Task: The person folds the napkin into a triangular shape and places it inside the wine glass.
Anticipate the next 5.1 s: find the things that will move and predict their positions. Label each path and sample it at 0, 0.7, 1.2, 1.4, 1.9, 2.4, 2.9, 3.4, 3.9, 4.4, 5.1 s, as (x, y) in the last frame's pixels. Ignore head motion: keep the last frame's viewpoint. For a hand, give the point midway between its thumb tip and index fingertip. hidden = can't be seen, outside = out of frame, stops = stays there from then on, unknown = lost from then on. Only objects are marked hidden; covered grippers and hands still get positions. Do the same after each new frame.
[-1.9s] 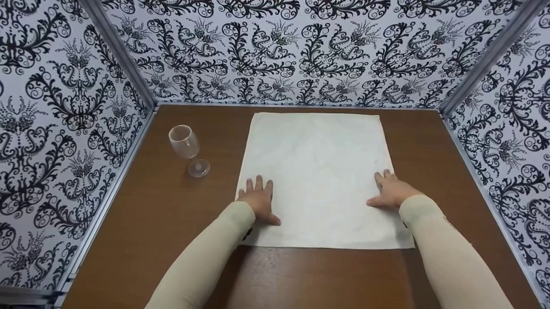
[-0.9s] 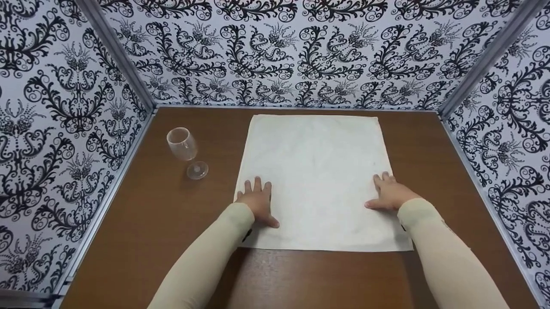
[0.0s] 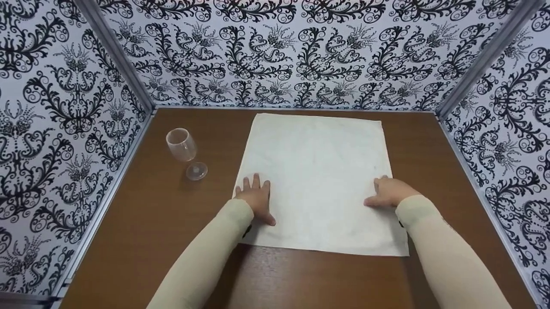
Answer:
right hand: (372, 193) (362, 189) (363, 192) (363, 192) (364, 183) stops

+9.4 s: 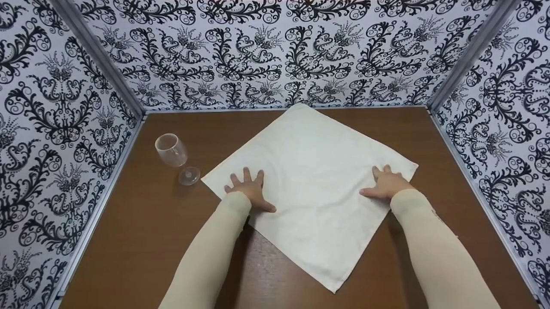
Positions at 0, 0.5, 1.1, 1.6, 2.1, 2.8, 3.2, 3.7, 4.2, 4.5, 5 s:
right hand: (369, 181) (370, 181) (369, 183) (369, 183) (369, 184) (369, 184) (357, 193) (353, 217) (355, 214) (358, 210) (365, 199)

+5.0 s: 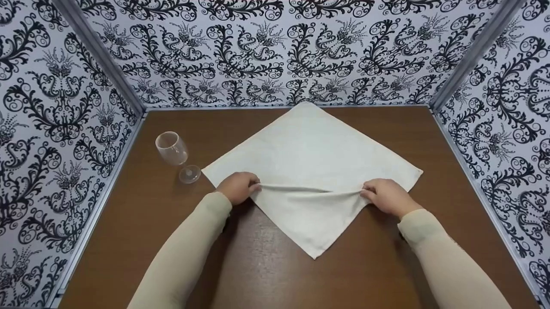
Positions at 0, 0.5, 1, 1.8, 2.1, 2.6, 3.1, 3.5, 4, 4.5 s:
left hand: (263, 190) (259, 184) (268, 200) (269, 201) (268, 204) (265, 200) (264, 184) (275, 201) stops
right hand: (367, 199) (362, 187) (354, 195) (359, 200) (356, 202) (358, 199) (359, 183) (352, 195) (344, 203) (345, 200)

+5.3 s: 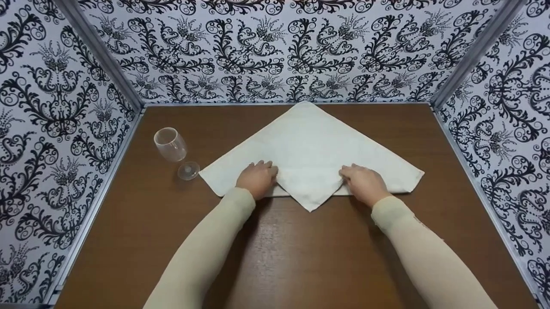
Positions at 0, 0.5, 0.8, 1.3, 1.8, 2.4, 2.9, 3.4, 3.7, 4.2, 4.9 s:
white cloth napkin: (309, 160) (310, 161) (309, 162) (309, 167) (310, 166) (309, 166) (309, 168) (309, 167) (308, 166) (309, 167) (309, 177)
left hand: (278, 179) (289, 195) (287, 199) (286, 203) (289, 194) (290, 187) (291, 192) (288, 164) (295, 171) (295, 182) (294, 184)
right hand: (344, 178) (335, 196) (332, 198) (333, 203) (337, 198) (331, 188) (332, 194) (335, 166) (332, 174) (329, 179) (326, 184)

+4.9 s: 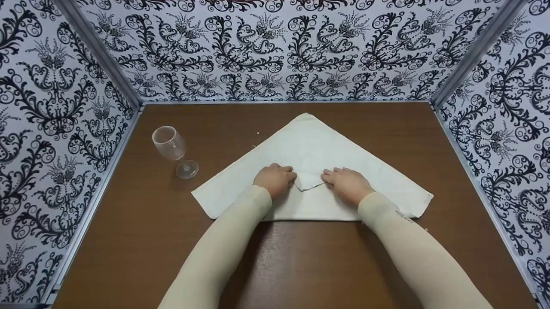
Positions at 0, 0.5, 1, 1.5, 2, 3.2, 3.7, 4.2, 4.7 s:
white cloth napkin: (308, 176) (310, 181) (310, 182) (310, 182) (310, 183) (309, 187) (309, 186) (310, 187) (308, 191)
left hand: (294, 183) (291, 186) (293, 185) (292, 185) (291, 176) (291, 179) (286, 162) (292, 168) (290, 174)
right hand: (325, 183) (331, 189) (333, 187) (335, 188) (335, 180) (330, 179) (335, 164) (326, 171) (325, 176)

